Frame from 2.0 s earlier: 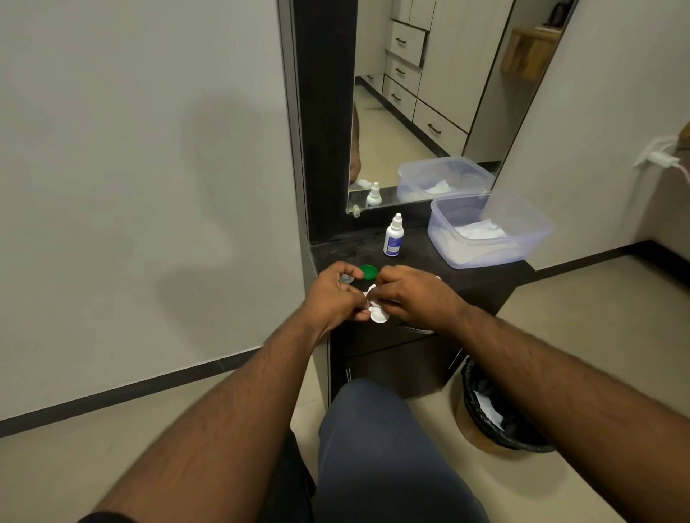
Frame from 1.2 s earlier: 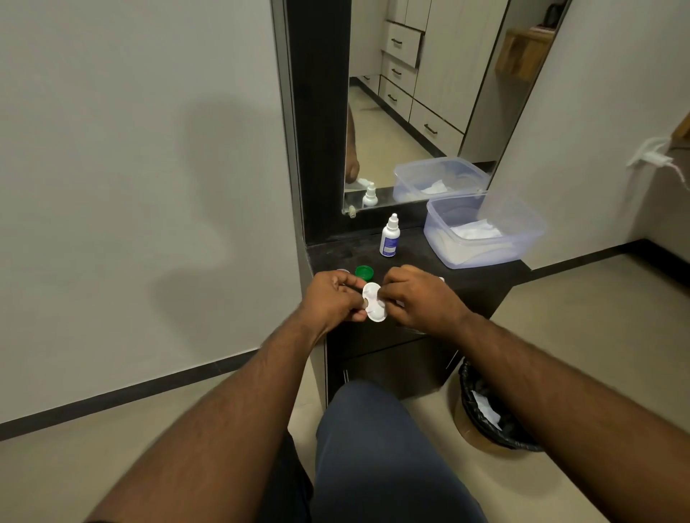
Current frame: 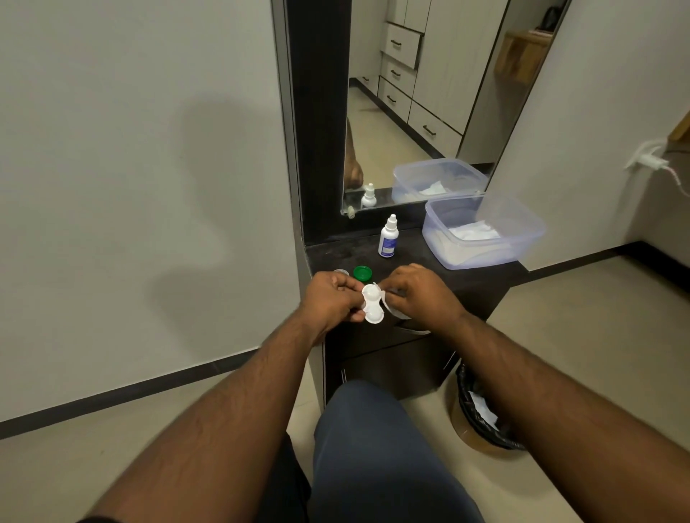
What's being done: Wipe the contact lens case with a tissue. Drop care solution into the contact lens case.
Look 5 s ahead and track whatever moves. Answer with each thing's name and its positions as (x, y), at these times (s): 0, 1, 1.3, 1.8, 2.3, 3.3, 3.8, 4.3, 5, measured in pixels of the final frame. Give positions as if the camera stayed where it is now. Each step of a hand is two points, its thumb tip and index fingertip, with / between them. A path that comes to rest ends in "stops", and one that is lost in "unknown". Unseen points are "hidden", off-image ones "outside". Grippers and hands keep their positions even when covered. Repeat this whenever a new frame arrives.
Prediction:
white contact lens case: (373, 303) (373, 307) (372, 308) (372, 308) (373, 305) (362, 285) (360, 288) (366, 290) (366, 290)
white tissue: (395, 310) (389, 293) (388, 295) (385, 298) (400, 299) (383, 305) (431, 271) (477, 312) hidden
left hand: (361, 305)/(366, 296) (360, 307)/(350, 276) (359, 308)/(351, 277) (360, 306)/(352, 277) (359, 309)/(350, 278) (363, 294)/(360, 281) (367, 295)/(357, 278) (428, 294)/(419, 284) (438, 292)/(440, 292)
right hand: (384, 290)/(376, 282) (372, 284)/(363, 285) (366, 285)/(361, 287) (367, 284)/(361, 287) (381, 287)/(375, 289) (371, 280)/(373, 284) (378, 307)/(379, 297) (471, 297)/(471, 294) (515, 313)/(511, 311)

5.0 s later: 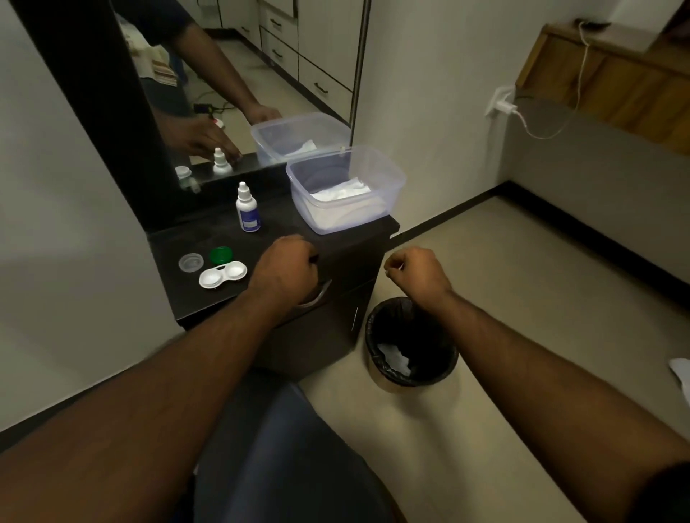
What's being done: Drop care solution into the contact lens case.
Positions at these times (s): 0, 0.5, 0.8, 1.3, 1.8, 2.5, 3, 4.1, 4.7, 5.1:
care solution bottle with blue label: (248, 213) (248, 213) (244, 209) (242, 220) (244, 222) (244, 218) (242, 218) (256, 217) (225, 221) (218, 230)
small white bottle cap: (244, 191) (244, 191) (240, 192) (234, 203) (234, 201) (235, 197) (223, 174) (189, 232) stops
left hand: (306, 262)/(311, 260) (190, 218)/(192, 200) (208, 206)/(203, 175) (225, 206)/(219, 172) (245, 204)/(220, 163) (235, 205)/(229, 191) (237, 174)/(225, 165) (222, 290)/(196, 257) (221, 287)/(206, 270) (219, 287)/(205, 267)
right hand: (388, 268)/(386, 266) (249, 229)/(264, 206) (223, 224)/(238, 209) (226, 234)/(235, 224) (234, 235)/(240, 223) (232, 233)/(238, 219) (228, 231)/(239, 222) (243, 222)/(250, 208) (215, 210)/(218, 220) (201, 232)/(215, 229)

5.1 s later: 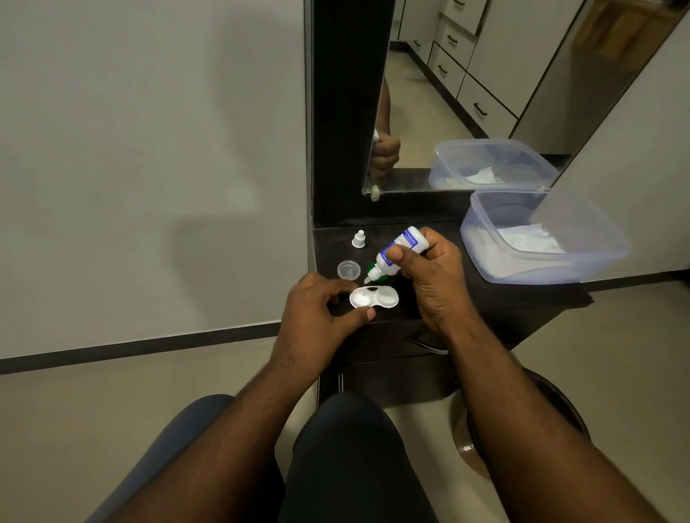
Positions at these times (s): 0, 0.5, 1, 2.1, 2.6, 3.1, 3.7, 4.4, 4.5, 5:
care solution bottle with blue label: (400, 251) (399, 254) (392, 258) (417, 242) (396, 251) (393, 253) (401, 246) (395, 250) stops
right hand: (385, 250)/(395, 249) (379, 255)/(395, 254) (371, 262)/(386, 257) (425, 230)/(409, 236) (389, 239)/(387, 249) (385, 243)/(384, 250) (400, 233)/(393, 241) (387, 237)/(386, 246) (387, 239)/(385, 247) (391, 243)/(386, 245)

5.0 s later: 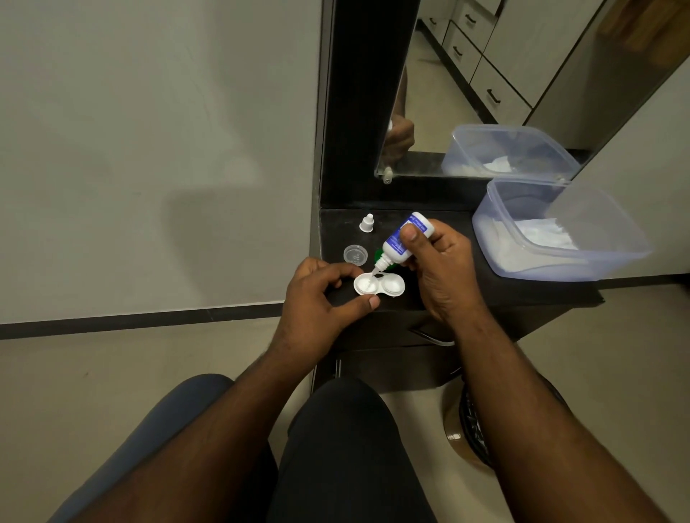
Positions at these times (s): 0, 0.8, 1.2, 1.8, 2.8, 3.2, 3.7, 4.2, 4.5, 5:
care solution bottle with blue label: (406, 238) (407, 240) (437, 232) (428, 241) (430, 240) (430, 240) (438, 237) (430, 239) (429, 240) (450, 227)
right hand: (403, 229)/(398, 231) (399, 228)/(398, 233) (428, 212)/(431, 219) (420, 223)/(424, 227) (422, 221)/(428, 227) (419, 224)/(426, 227) (434, 218)/(434, 226) (419, 223)/(426, 226) (417, 224)/(425, 226) (448, 205)/(445, 219)

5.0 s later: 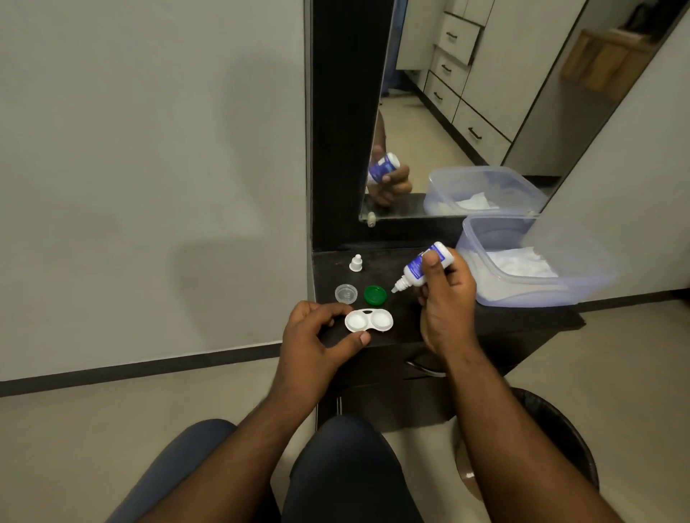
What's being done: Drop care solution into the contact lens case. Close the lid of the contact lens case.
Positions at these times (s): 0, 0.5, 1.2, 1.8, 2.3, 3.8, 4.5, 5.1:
care solution bottle with blue label: (426, 265) (415, 256) (401, 260) (398, 264) (399, 263) (402, 266) (403, 266) (407, 262)
small white bottle cap: (356, 263) (356, 263) (390, 215) (394, 238) (402, 236) (401, 234) (401, 234) (405, 228)
left hand: (366, 335)/(355, 307) (349, 263)/(344, 250) (397, 221)/(394, 213) (402, 240)/(395, 231) (397, 225)/(400, 226) (406, 234)/(407, 221) (413, 230)/(389, 210) (410, 230)/(412, 226)
right hand: (422, 246)/(422, 258) (400, 271)/(416, 239) (390, 275)/(402, 248) (390, 276)/(398, 249) (391, 273)/(398, 247) (391, 272)/(399, 247) (393, 272)/(399, 247) (404, 261)/(406, 239)

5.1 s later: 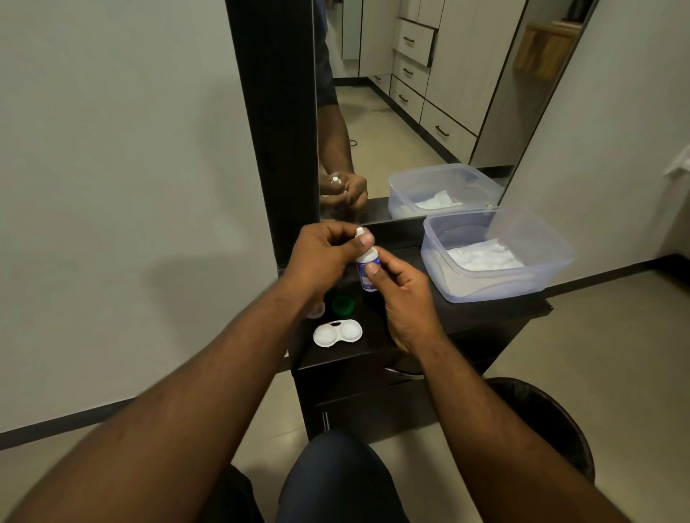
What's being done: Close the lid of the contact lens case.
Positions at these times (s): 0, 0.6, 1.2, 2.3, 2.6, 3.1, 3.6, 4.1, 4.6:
small white bottle cap: (362, 235) (381, 231) (369, 244) stops
clear round lens case lid: (316, 310) (316, 310) (316, 310) (321, 332) stops
left hand: (367, 237)/(370, 232) (356, 245)/(355, 214) (314, 319)/(338, 266) (330, 342)/(322, 327) (332, 345)/(326, 324) (335, 343)/(323, 328) (340, 341)/(326, 319) (331, 343)/(327, 325) (334, 345)/(329, 329)
right hand: (366, 268)/(367, 246) (359, 275)/(367, 253) (370, 281)/(375, 262) (348, 346)/(346, 317) (347, 344)/(345, 318) (350, 343)/(347, 320) (350, 341)/(347, 320) (348, 342)/(345, 321) (356, 310)/(350, 306)

